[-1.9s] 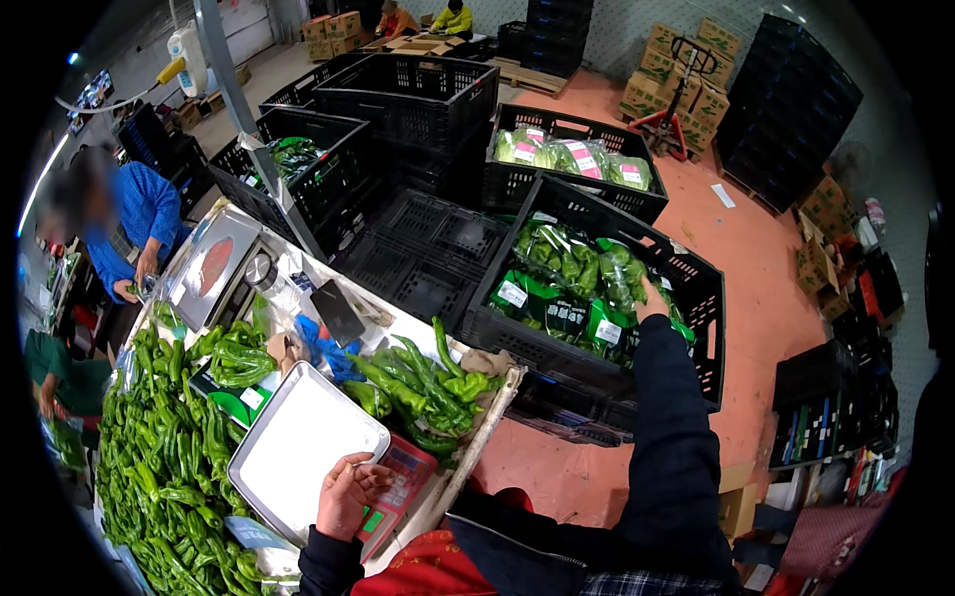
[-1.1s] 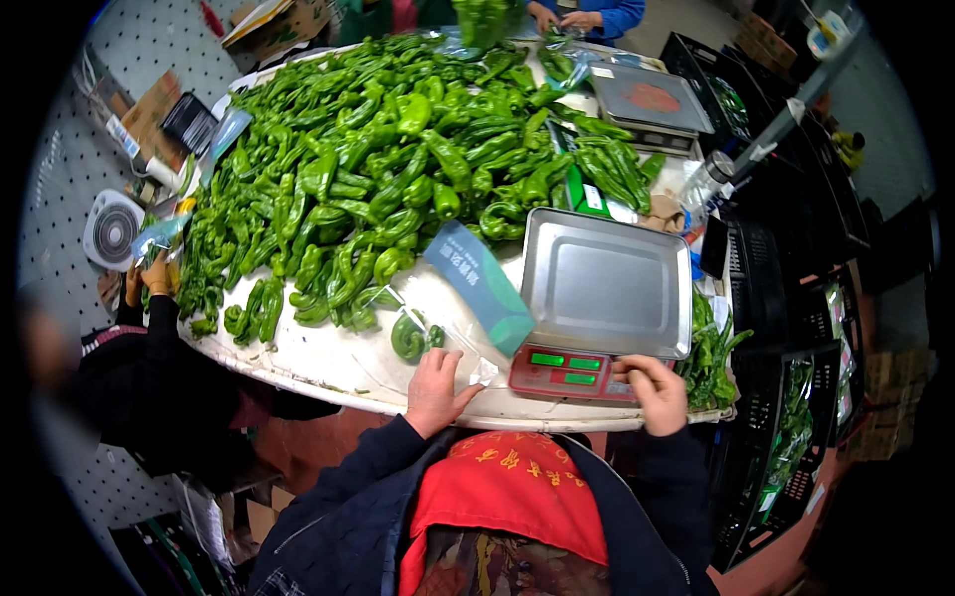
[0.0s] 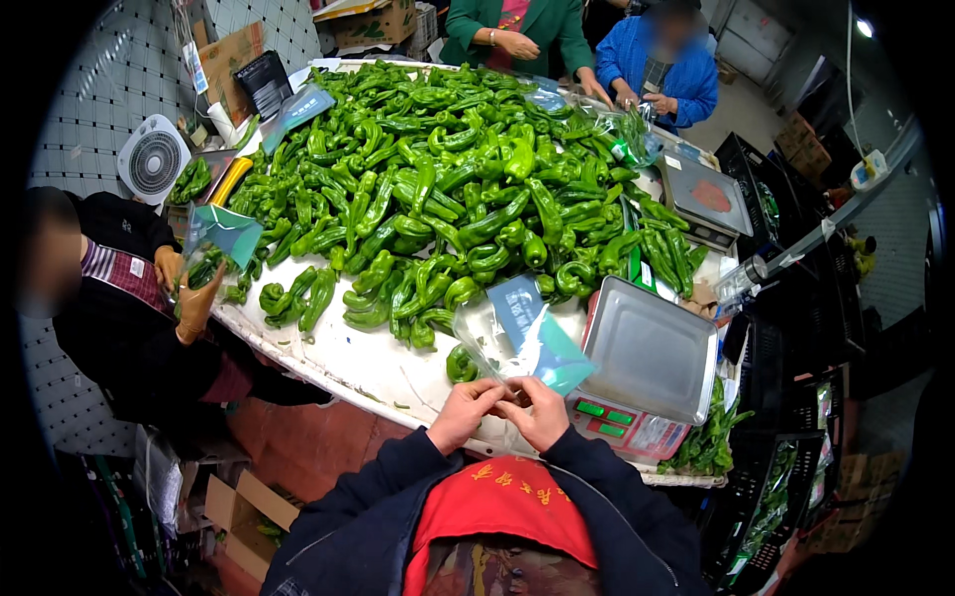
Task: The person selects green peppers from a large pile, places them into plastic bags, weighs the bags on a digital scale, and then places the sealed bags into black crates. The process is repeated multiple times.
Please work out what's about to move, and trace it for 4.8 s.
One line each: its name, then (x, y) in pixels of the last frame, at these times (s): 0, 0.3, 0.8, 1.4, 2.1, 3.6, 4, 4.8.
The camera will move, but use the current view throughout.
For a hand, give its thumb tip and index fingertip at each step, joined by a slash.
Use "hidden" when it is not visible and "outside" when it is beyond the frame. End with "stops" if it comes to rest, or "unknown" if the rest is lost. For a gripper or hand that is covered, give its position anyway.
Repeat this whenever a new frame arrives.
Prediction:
clear plastic bag with blue-teal label: (515, 340) (501, 350) (503, 335) (525, 358) (502, 363) (501, 346) (492, 346) (370, 365)
left hand: (497, 388)/(506, 392) (483, 378)/(497, 386) (491, 384)/(502, 377) (476, 376)/(484, 382) (493, 372)/(509, 373) (511, 383)/(507, 383) (513, 386)/(506, 386) (380, 418)/(379, 419)
right hand: (503, 403)/(510, 387) (523, 386)/(524, 384) (515, 379)/(518, 367) (554, 353)/(541, 363) (517, 386)/(518, 369) (515, 418)/(507, 405) (521, 414)/(510, 395) (427, 392)/(415, 357)

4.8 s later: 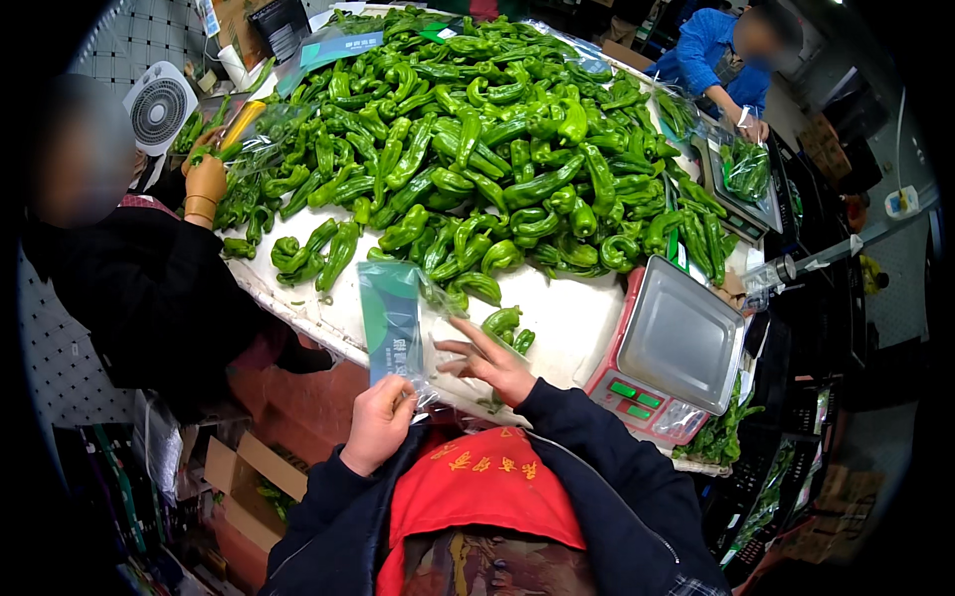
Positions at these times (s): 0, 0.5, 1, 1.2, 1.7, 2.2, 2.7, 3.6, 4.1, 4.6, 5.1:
clear plastic bag with blue-teal label: (410, 340) (378, 351) (360, 342) (355, 346) (356, 342) (359, 338) (367, 313) (398, 353) (369, 357) stops
small green pepper: hidden hidden hidden hidden hidden (483, 249) (407, 354) (391, 362) (399, 391) (360, 376) (363, 383)
left hand: (412, 395)/(411, 396) (382, 387)/(378, 369) (344, 365)/(352, 372) (338, 371)/(344, 378) (332, 367)/(336, 366) (356, 359)/(355, 355) (414, 353)/(414, 349) (424, 368)/(430, 346) (384, 357)/(395, 347) (390, 366)/(404, 356) (407, 348)/(422, 335)
right hand: (465, 367)/(450, 326) (445, 353)/(422, 341) (494, 287)/(492, 279) (485, 247)/(474, 227) (525, 291)/(516, 285) (487, 286)/(477, 255) (454, 370)/(432, 346) (425, 373)/(408, 342) (467, 291)/(459, 272) (473, 261)/(454, 244) (501, 365)/(490, 340)

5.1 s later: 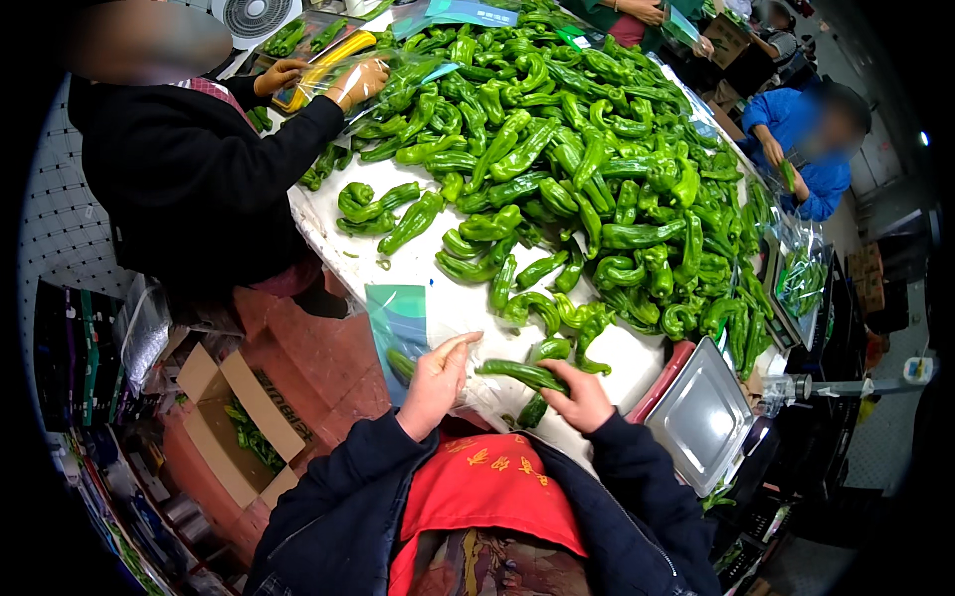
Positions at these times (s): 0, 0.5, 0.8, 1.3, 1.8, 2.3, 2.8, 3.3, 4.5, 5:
clear plastic bag with blue-teal label: (422, 346) (435, 354) (433, 338) (435, 340) (431, 338) (444, 348) (442, 329) (440, 313) (435, 319) (427, 317)
slender dark green pepper: (519, 372) (427, 352) (450, 315) (460, 320) (457, 315) hidden hidden hidden hidden hidden
green pepper: hidden hidden hidden (504, 277) (510, 374) (454, 345) hidden hidden hidden hidden
tapered green pepper: hidden hidden hidden hidden hidden hidden (489, 225) (533, 249) (490, 354) (418, 328)
left hand: (464, 347)/(480, 338) (485, 372)/(497, 360) (454, 346)/(469, 339) (452, 350)/(465, 347) (471, 341)/(483, 333) (464, 344)/(476, 341) (478, 322)/(481, 320) (476, 321)/(478, 318) (462, 306)/(464, 304) (489, 345)/(494, 334)
right hand: (543, 391)/(539, 363) (461, 368)/(456, 327) (481, 350)/(483, 343) (505, 264)/(510, 253) (525, 387)/(513, 361) (475, 382)/(474, 371) (504, 259)/(503, 220) (536, 265)/(529, 257) (517, 377)/(506, 348) (456, 348)/(440, 322)

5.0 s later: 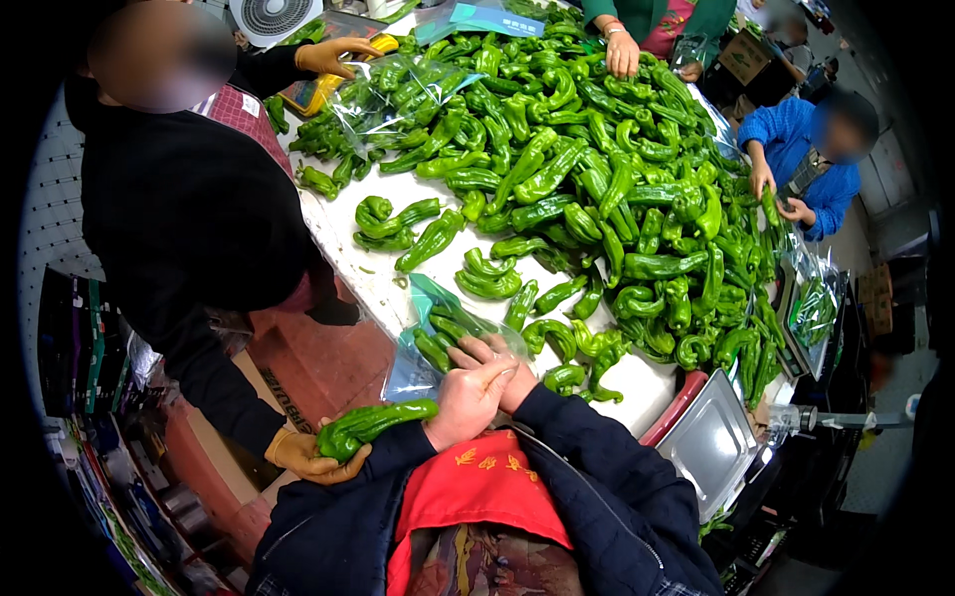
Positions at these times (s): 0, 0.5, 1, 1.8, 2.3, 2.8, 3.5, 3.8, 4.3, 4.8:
handful of green peppers: hidden hidden (514, 263) (535, 279) (525, 363) (461, 349) hidden hidden hidden hidden
left hand: (506, 374)/(511, 363) (486, 349)/(492, 343) (481, 354)/(489, 352) (479, 348)/(488, 350) (497, 341)/(498, 338) (521, 367)/(526, 355) (505, 350)/(510, 346) (521, 342)/(525, 338) stops
right hand: (472, 372)/(457, 346) (510, 359)/(507, 354) (508, 300)/(500, 275) (560, 296)/(546, 274) (551, 376)/(533, 356) (485, 362)/(473, 367) (514, 382)/(508, 368) (606, 299)/(611, 286) (593, 206)/(632, 182) (645, 229)/(653, 208)

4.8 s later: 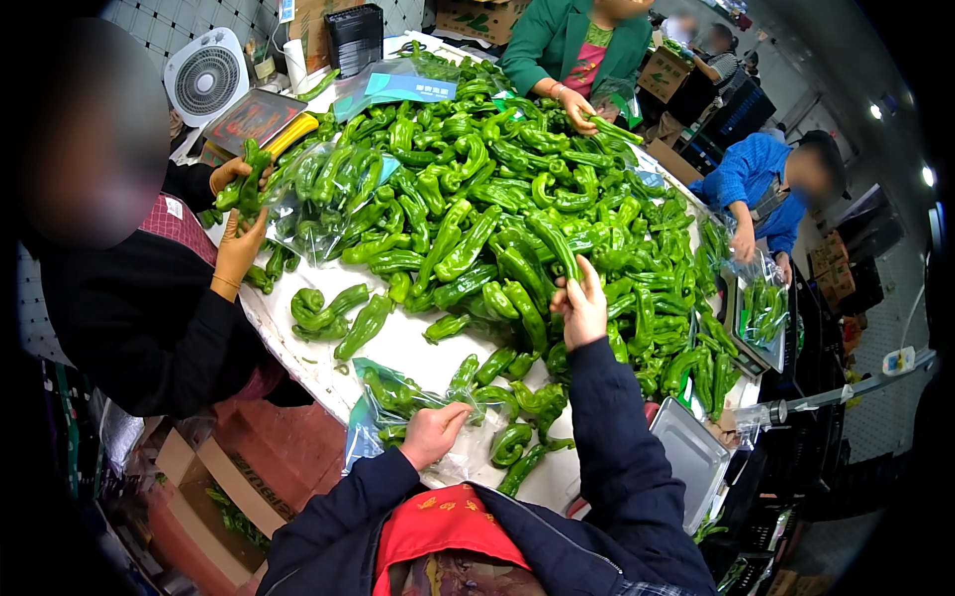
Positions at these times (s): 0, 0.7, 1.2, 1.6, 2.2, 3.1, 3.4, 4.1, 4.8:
clear plastic bag with blue-teal label: (400, 411) (396, 414) (391, 418) (390, 428) (392, 410) (410, 387) stops
long green pepper: (555, 246) (523, 260) (523, 260) (523, 260) (523, 260) (523, 260) (523, 260) (541, 244) (538, 256)
glossy green pepper: hidden (507, 399) (529, 422) (497, 464) (411, 396) (413, 393) hidden hidden hidden
left hand: (466, 414)/(469, 410) (456, 412)/(459, 409) (458, 418)/(462, 417) (474, 438)/(477, 429) (480, 454)/(485, 442) (457, 418)/(460, 411) stops
right hand: (569, 284)/(575, 260) (526, 419)/(533, 393) (547, 442)/(553, 419) (497, 477)/(489, 454) (443, 419)/(430, 389) (446, 430)/(441, 419) (525, 334)/(526, 322) (548, 273)/(562, 230) (594, 326)/(608, 313)

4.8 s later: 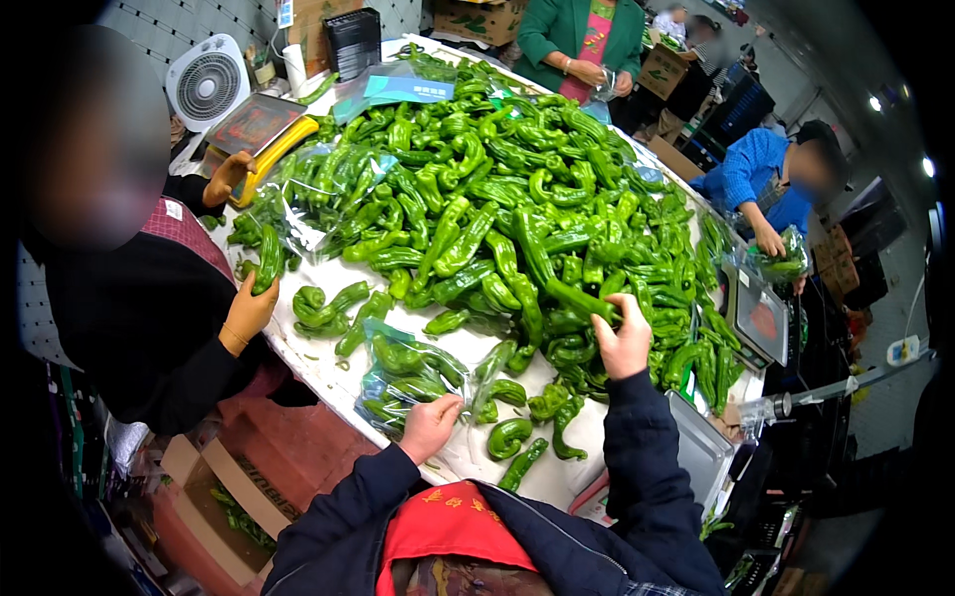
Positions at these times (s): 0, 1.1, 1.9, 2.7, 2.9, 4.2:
wrinkled green pepper: (580, 301) (426, 393) (430, 401) (419, 391) (415, 397) hidden
large light green pepper: (466, 241) (466, 241) (466, 241) (442, 363) (438, 370) hidden
left hand: (460, 406)/(462, 403) (426, 387)/(432, 384) (428, 394)/(439, 402) (426, 371)/(427, 359) (423, 376)/(424, 362) (249, 497)/(257, 494)
right hand: (592, 318)/(606, 305) (505, 324)/(506, 322) (442, 286)/(453, 254) (465, 390)/(466, 367) (460, 399)/(461, 377) (420, 453)/(412, 451)

